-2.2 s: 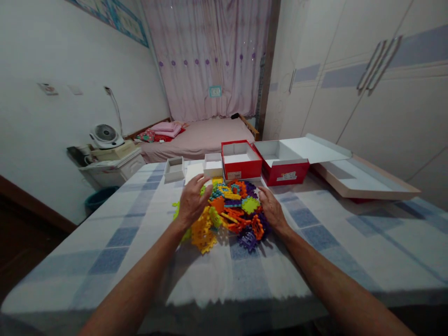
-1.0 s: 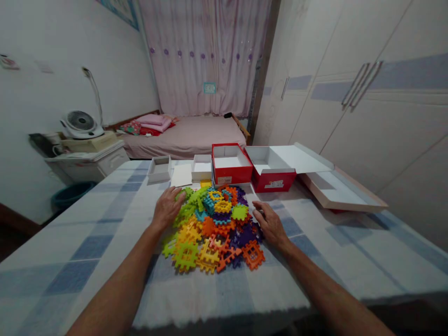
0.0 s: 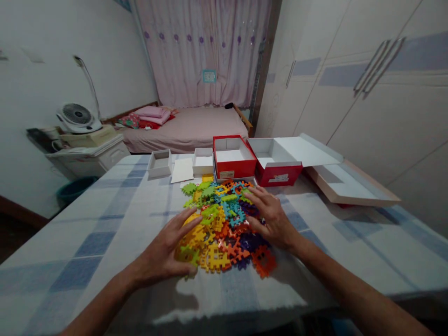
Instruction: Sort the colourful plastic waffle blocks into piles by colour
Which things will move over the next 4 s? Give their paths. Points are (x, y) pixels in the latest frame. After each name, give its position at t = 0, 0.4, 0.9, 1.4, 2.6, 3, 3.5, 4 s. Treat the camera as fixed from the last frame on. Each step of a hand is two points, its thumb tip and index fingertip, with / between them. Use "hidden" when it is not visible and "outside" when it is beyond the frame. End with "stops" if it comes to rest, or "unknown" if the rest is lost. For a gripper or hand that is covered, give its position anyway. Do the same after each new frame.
bunch of green waffle blocks: hidden hidden (266, 191) (266, 191) (271, 192) (237, 197) (215, 196) (271, 192)
left hand: (197, 265)/(203, 218) (212, 246)/(213, 219) (214, 208)/(217, 203) (192, 196)/(193, 195) (192, 197)/(193, 197) stops
right hand: (248, 218)/(243, 196) (239, 222)/(232, 208) (264, 271)/(255, 240) (260, 216)/(259, 195) (272, 188)/(273, 186) (238, 189)/(234, 184) (218, 205)/(214, 194) (275, 191)/(273, 182)

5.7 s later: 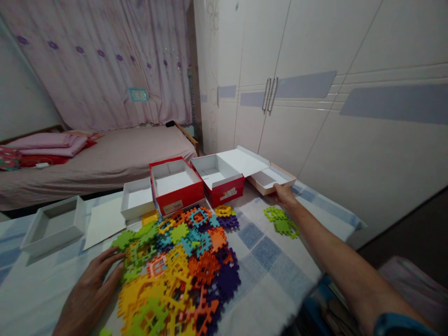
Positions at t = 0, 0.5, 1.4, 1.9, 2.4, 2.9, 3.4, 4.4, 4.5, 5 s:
right hand: (273, 186)/(271, 186) (279, 183)/(279, 182) (269, 189)/(276, 179) (174, 262)/(175, 227) (176, 254)/(175, 235) (184, 236)/(185, 231) (181, 249)/(182, 236) (199, 218)/(200, 221) (198, 216)/(198, 220) (182, 263)/(182, 258)

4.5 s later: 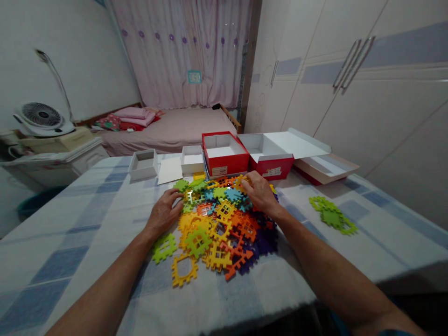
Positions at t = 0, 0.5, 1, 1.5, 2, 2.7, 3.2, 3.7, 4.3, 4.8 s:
green square window block: (198, 242) (198, 242) (198, 242) (198, 242) (198, 242) (198, 242) (198, 242) (196, 239) (216, 194) (228, 204)
yellow waffle block: (225, 211) (224, 210) (223, 213) (267, 180) (266, 184) (264, 185) stops
right hand: (244, 181)/(242, 184) (225, 213)/(225, 209) (224, 220)/(223, 215) (265, 176)/(265, 176) (263, 182)/(266, 182) (261, 180)/(262, 179) (207, 246)/(199, 231) (202, 242)/(196, 233) (221, 190)/(223, 195) (230, 203)/(233, 204)

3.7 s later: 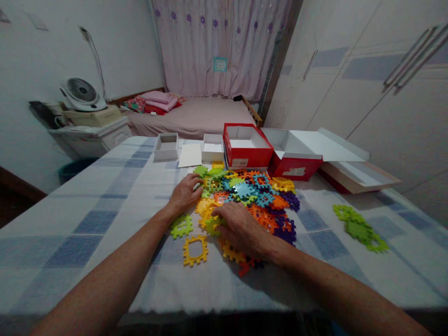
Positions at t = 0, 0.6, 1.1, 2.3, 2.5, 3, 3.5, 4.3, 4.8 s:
green square window block: (213, 224) (237, 184) (245, 197) (254, 180) (238, 181) (235, 184) (319, 190) (341, 202) hidden
right hand: (219, 227)/(214, 218) (242, 181)/(243, 186) (248, 195)/(251, 197) (252, 181)/(249, 176) (241, 182)/(238, 178) (237, 185)/(235, 177) (322, 190)/(321, 184) (336, 206)/(345, 195) (220, 183)/(214, 165)

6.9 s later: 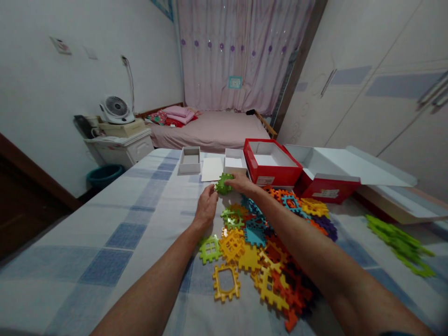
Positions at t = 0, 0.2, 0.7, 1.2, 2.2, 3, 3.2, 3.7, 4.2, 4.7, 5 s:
green gear block: (224, 185) (223, 185) (273, 196) (379, 235) (362, 241) stops
green waffle block: (232, 218) (232, 218) (232, 218) (232, 218) (235, 211) (231, 215) (230, 215) (231, 215) (236, 213) (226, 221) (207, 250)
left hand: (218, 192)/(219, 186) (219, 194)/(218, 186) (225, 199)/(223, 192) (227, 201)/(224, 195) (223, 199)/(226, 192) (217, 193)/(218, 187) (214, 193)/(216, 186) (216, 194)/(216, 187) (216, 194)/(217, 186) (208, 191)/(209, 184) (208, 192)/(210, 184)
right hand: (226, 183)/(226, 185) (224, 186)/(224, 186) (277, 197)/(275, 186) (387, 227)/(387, 216) (245, 207)/(245, 203) (238, 211)/(226, 206) (234, 211)/(223, 207) (236, 215)/(225, 210) (239, 218)/(230, 207) (228, 219)/(225, 220) (210, 255)/(211, 248)

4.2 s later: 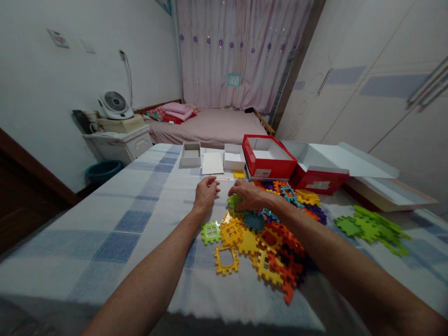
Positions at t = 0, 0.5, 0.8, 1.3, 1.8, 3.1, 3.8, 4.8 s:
green square window block: (211, 232) (211, 232) (210, 236) (240, 205) (382, 219) hidden hidden hidden
green waffle block: (234, 203) (226, 207) (209, 233) (242, 201) (383, 215) hidden hidden hidden
teal waffle block: hidden hidden hidden hidden hidden hidden (286, 198) (287, 209)
left hand: (217, 185)/(217, 178) (209, 182)/(210, 175) (209, 183)/(210, 176) (215, 185)/(216, 178) (219, 187)/(218, 182) (243, 205)/(242, 194) (243, 207)/(241, 192) (242, 199)/(239, 191)
right hand: (237, 207)/(229, 197) (228, 205)/(225, 206) (212, 237)/(212, 232) (241, 208)/(243, 202) (376, 213)/(375, 204) (268, 212)/(262, 202) (291, 197)/(288, 194) (291, 211)/(290, 208)

